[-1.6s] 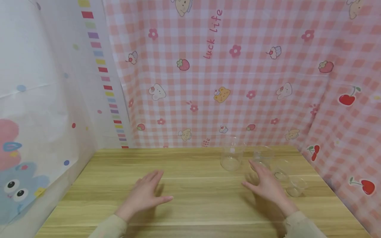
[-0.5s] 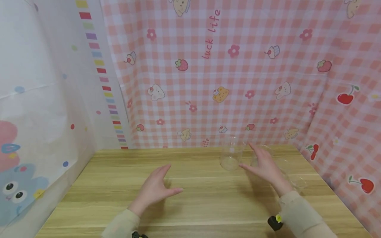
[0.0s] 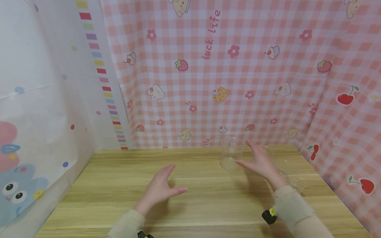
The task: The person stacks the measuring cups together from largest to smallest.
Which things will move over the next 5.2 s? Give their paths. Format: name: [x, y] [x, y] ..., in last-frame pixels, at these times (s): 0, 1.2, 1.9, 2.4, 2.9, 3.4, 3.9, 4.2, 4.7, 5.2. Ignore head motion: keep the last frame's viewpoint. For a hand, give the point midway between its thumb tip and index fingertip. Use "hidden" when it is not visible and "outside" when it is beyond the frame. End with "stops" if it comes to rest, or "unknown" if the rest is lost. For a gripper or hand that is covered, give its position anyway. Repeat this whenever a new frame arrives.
largest clear measuring cup: [232, 154] [232, 154] [232, 154] [232, 155] [230, 159] [221, 165] [211, 170] [207, 172] [205, 174] [204, 173]
right hand: [239, 149] [232, 144] [232, 143] [231, 146] [230, 149] [222, 152] [214, 158] [210, 160] [206, 163] [207, 163]

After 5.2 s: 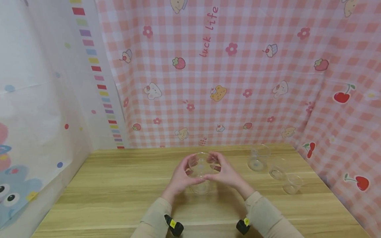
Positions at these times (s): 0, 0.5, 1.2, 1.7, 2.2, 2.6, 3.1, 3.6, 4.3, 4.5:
right hand: [205, 162] [206, 164] [205, 165] [205, 166] [206, 166] [213, 164] [219, 163] [223, 163] [235, 158] [238, 156]

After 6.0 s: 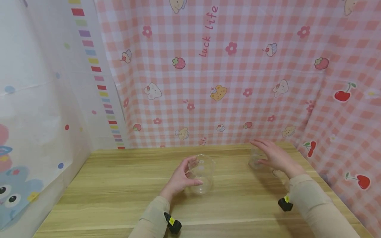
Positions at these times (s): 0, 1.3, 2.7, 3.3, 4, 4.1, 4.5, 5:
second-largest clear measuring cup: [260, 157] [260, 157] [259, 160] [248, 162] [238, 157] [236, 155] [231, 149] [219, 146]
right hand: [250, 150] [253, 151] [250, 155] [243, 154] [236, 147] [235, 146] [230, 142] [220, 141]

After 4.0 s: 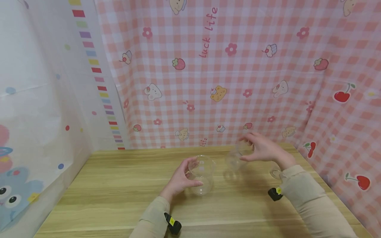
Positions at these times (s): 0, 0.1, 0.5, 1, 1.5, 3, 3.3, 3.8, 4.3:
second-largest clear measuring cup: [238, 157] [236, 155] [231, 149] [219, 146] [209, 154] [200, 171] [201, 172] stops
right hand: [236, 148] [235, 147] [230, 142] [220, 141] [210, 147] [198, 164] [196, 166] stops

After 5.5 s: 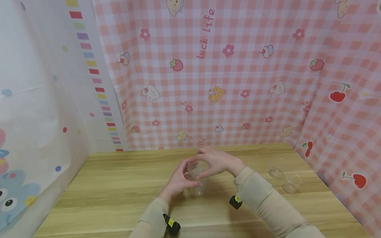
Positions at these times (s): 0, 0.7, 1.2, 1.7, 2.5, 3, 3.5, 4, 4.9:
right hand: [193, 167] [196, 164] [199, 164] [205, 163] [220, 165] [229, 165] [239, 165] [251, 166] [265, 162]

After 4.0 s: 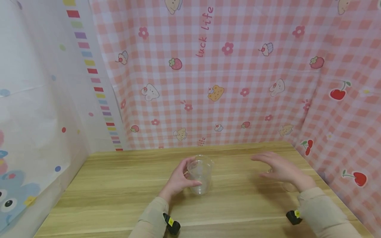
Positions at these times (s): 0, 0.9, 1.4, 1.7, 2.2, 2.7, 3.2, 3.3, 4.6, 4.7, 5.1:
right hand: [251, 164] [265, 161] [267, 160] [267, 161] [267, 160] [263, 160] [263, 160] [262, 160] [266, 165] stops

